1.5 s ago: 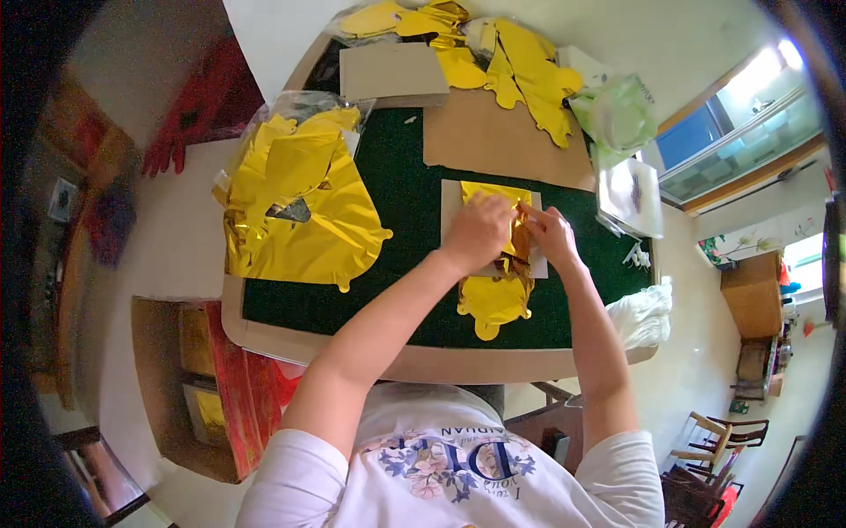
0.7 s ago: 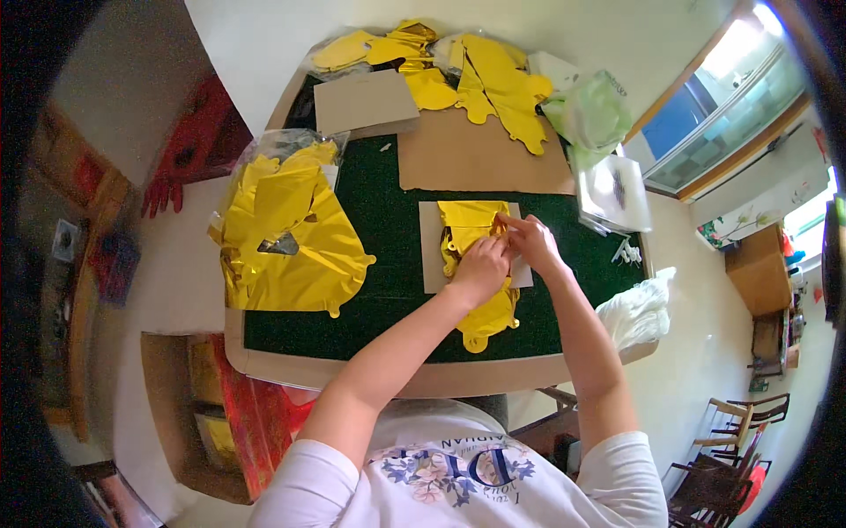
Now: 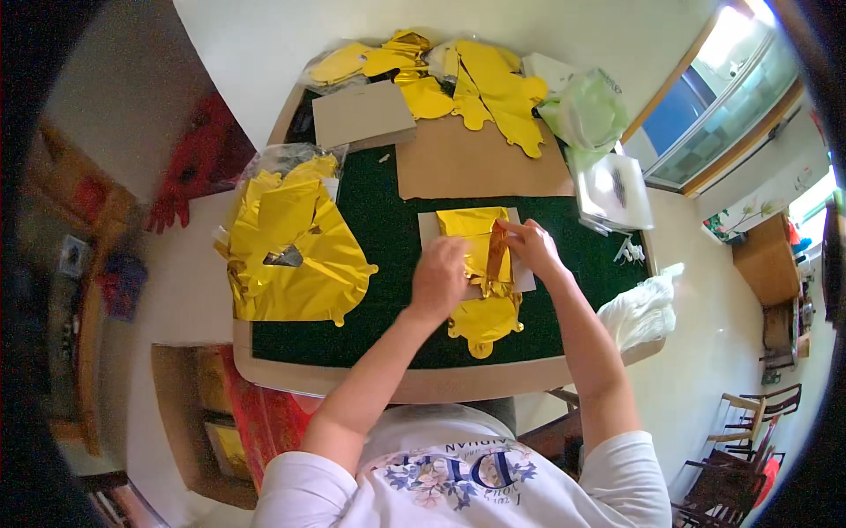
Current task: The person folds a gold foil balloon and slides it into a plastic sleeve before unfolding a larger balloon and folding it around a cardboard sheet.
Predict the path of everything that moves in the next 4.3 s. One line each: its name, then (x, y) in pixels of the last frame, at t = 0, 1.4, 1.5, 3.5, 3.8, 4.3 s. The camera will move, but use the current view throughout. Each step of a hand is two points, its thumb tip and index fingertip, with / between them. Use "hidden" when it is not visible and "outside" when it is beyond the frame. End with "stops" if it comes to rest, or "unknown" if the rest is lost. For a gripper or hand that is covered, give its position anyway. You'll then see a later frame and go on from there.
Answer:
left hand: (469, 271)/(475, 252) (451, 245)/(455, 227) (451, 245)/(455, 228) (451, 243)/(451, 223) (460, 340)/(466, 324) (460, 339)/(467, 323)
right hand: (507, 240)/(502, 223) (509, 241)/(505, 226) (510, 240)/(506, 226) (527, 237)/(535, 236) (521, 238)/(534, 235) (521, 238)/(522, 240)

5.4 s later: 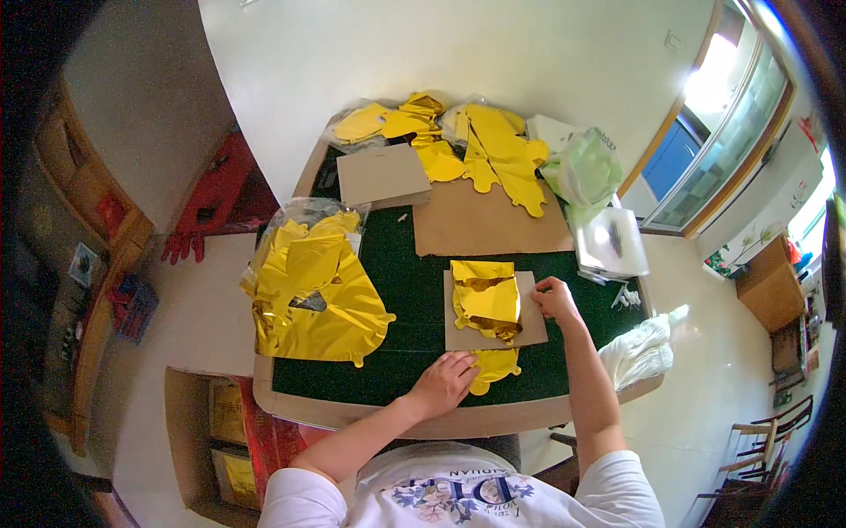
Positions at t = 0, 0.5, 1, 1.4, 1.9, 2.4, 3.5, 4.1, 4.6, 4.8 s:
small grey cardboard sheet: (494, 310) (575, 351) (568, 300) stops
left hand: (469, 383)/(476, 370) (453, 361)/(462, 349) (467, 302)/(472, 282) (468, 303)/(474, 282) (468, 303)/(473, 282) (468, 302)/(473, 282) (470, 304)/(473, 286) (512, 349)/(514, 330) (505, 295)/(509, 276) (498, 305)/(505, 283)
right hand: (532, 295)/(538, 290) (611, 327)/(613, 319) (551, 304)/(553, 304) (511, 299)/(519, 299) (513, 300)/(517, 307) (514, 298)/(513, 306) (513, 298)/(519, 294) stops

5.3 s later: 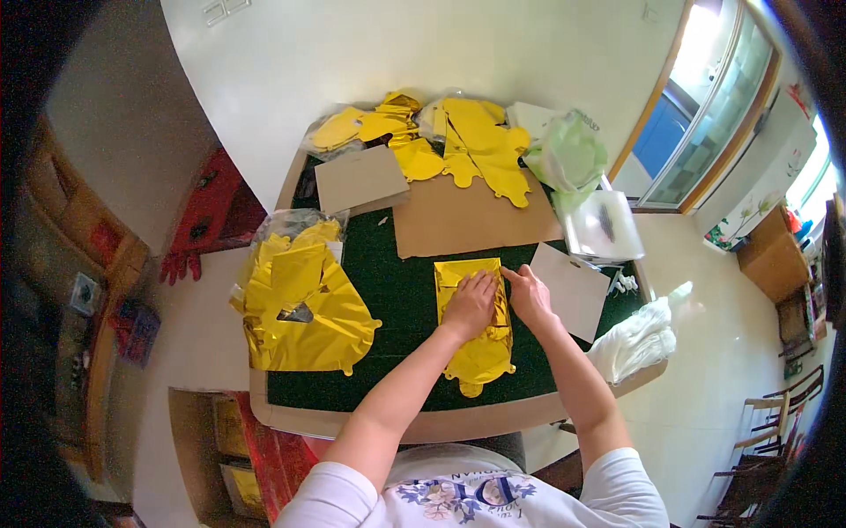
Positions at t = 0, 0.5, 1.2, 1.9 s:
right hand: (515, 284)/(506, 272) (506, 295)/(502, 290) (507, 288)/(501, 274) (513, 299)/(503, 290)

